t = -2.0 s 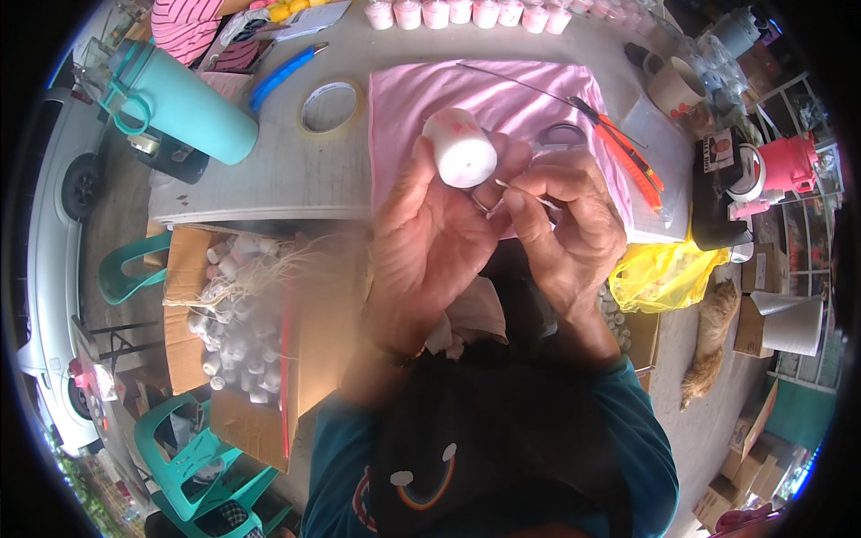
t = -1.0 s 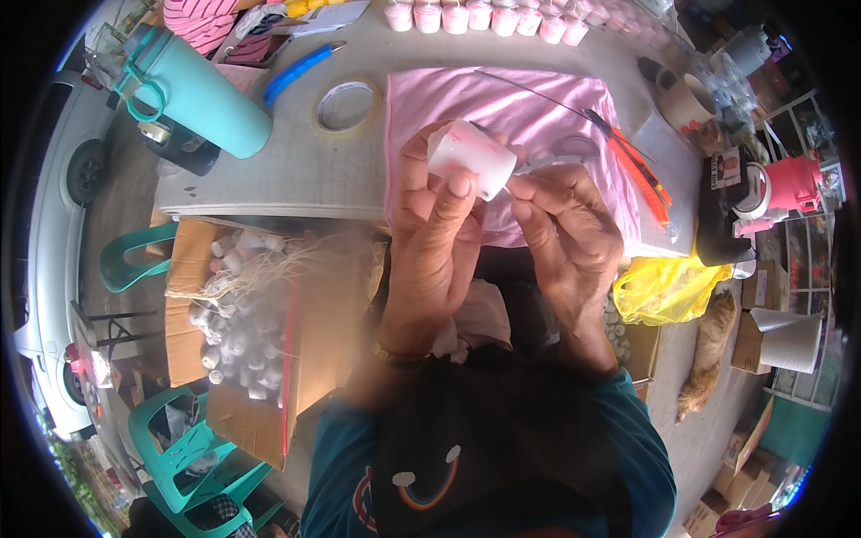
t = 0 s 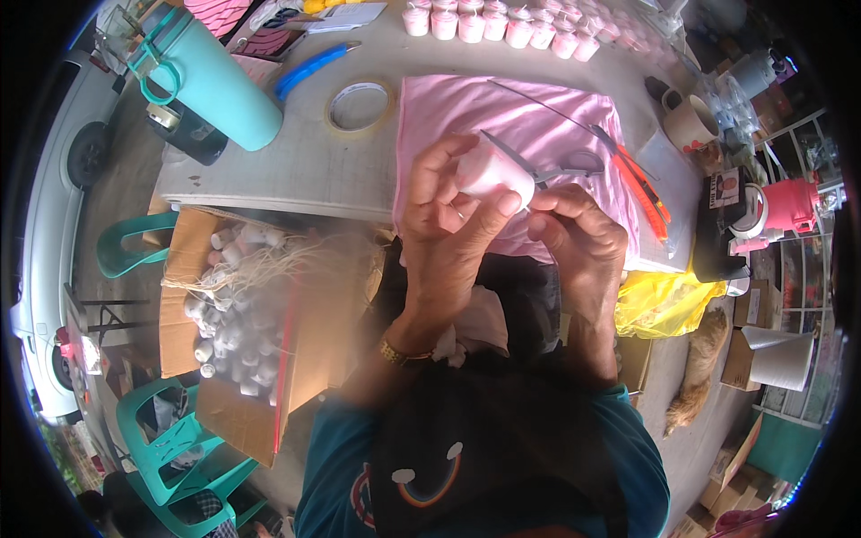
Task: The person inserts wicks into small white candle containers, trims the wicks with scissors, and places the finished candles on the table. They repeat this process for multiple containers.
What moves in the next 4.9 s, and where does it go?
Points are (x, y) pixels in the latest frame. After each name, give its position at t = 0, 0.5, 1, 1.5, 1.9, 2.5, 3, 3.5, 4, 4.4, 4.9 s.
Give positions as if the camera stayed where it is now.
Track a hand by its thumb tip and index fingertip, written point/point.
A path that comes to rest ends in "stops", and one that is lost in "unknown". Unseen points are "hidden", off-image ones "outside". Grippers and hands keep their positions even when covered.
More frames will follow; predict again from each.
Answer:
small pale pink candle: (495, 175) (498, 183) (503, 186) (504, 191) (465, 182) (427, 171) (567, 181) (701, 292) (707, 346) (732, 311) (718, 284)
white wick: (529, 208) hidden hidden hidden (518, 200) hidden hidden (688, 396) (685, 383) (682, 372) (677, 358)
thin metal rod: (579, 122) (579, 122) (579, 122) (579, 122) (579, 122) (575, 118) (638, 229) (673, 339) (666, 367) (664, 356) (653, 261)
left hand: (515, 198)/(473, 136) (519, 205)/(474, 145) (524, 209)/(478, 148) (531, 219)/(481, 150) (471, 195)/(435, 143) (423, 171)/(408, 142) (562, 173)/(567, 156) (703, 270)/(709, 280) (705, 363)/(715, 335) (739, 319)/(738, 296) (725, 279)/(726, 265)
right hand: (530, 221)/(534, 200) (527, 220)/(536, 204) (532, 210)/(527, 203) (525, 213)/(519, 203) (543, 208)/(545, 195) (571, 115)/(569, 107) (741, 231)/(725, 224) (660, 378)/(666, 371) (663, 379)/(661, 373) (654, 392)/(653, 388) (661, 375)/(662, 370)

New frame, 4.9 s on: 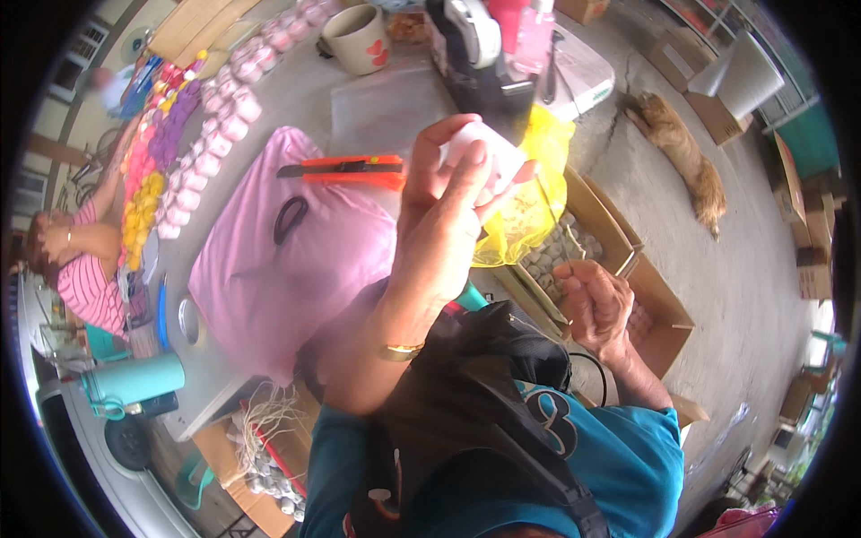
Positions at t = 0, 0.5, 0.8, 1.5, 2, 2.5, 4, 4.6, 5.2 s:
small pale pink candle: (484, 156) (241, 280) (217, 321) (259, 287) (344, 225) (434, 204) (461, 191) (502, 199) (523, 190)
thin metal rod: (427, 200) (274, 170) (304, 260) stops
orange utility knife: (343, 169) (343, 169) (343, 169) (336, 130) (461, 275) (488, 258) (527, 237) (541, 239) (554, 226)
left hand: (475, 148)/(481, 120) (216, 293)/(228, 247) (203, 330)/(202, 298) (244, 289)/(245, 258) (321, 229)/(325, 182) (435, 202)/(422, 156) (481, 206)/(424, 163) (521, 220)/(480, 165) (541, 210)/(505, 161)
right hand: (571, 277)/(566, 272) (313, 197)/(297, 195) (292, 180)/(253, 181) (330, 134)/(325, 115) (430, 290)/(424, 265) (473, 276)/(474, 237) (516, 242)/(514, 240) (531, 246)/(544, 254) (543, 231)/(546, 241)

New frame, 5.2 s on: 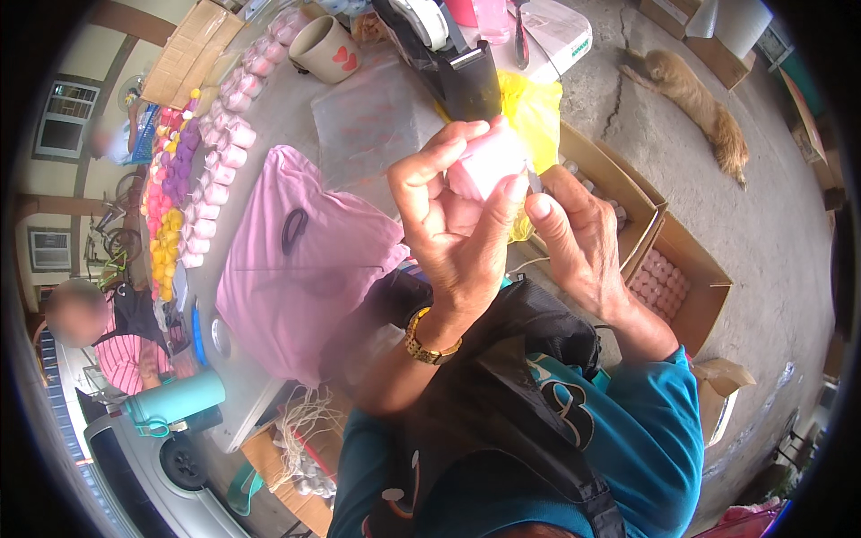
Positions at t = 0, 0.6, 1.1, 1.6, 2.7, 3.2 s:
small pale pink candle: (486, 163) (493, 154) (496, 156) (509, 156) (505, 159) (500, 161)
orange utility knife: (541, 195) (558, 208) (587, 216) (591, 224) (551, 256) (546, 204)
left hand: (513, 180)/(457, 137) (515, 170)/(485, 112) (524, 165)/(507, 113) (522, 155)/(517, 109) (529, 179)/(488, 142) (513, 171)/(474, 127)
right hand: (522, 201)/(536, 212) (533, 215)/(549, 219) (535, 217)/(563, 198) (559, 211)/(566, 204) (548, 192)/(536, 238) (535, 204)/(529, 218)

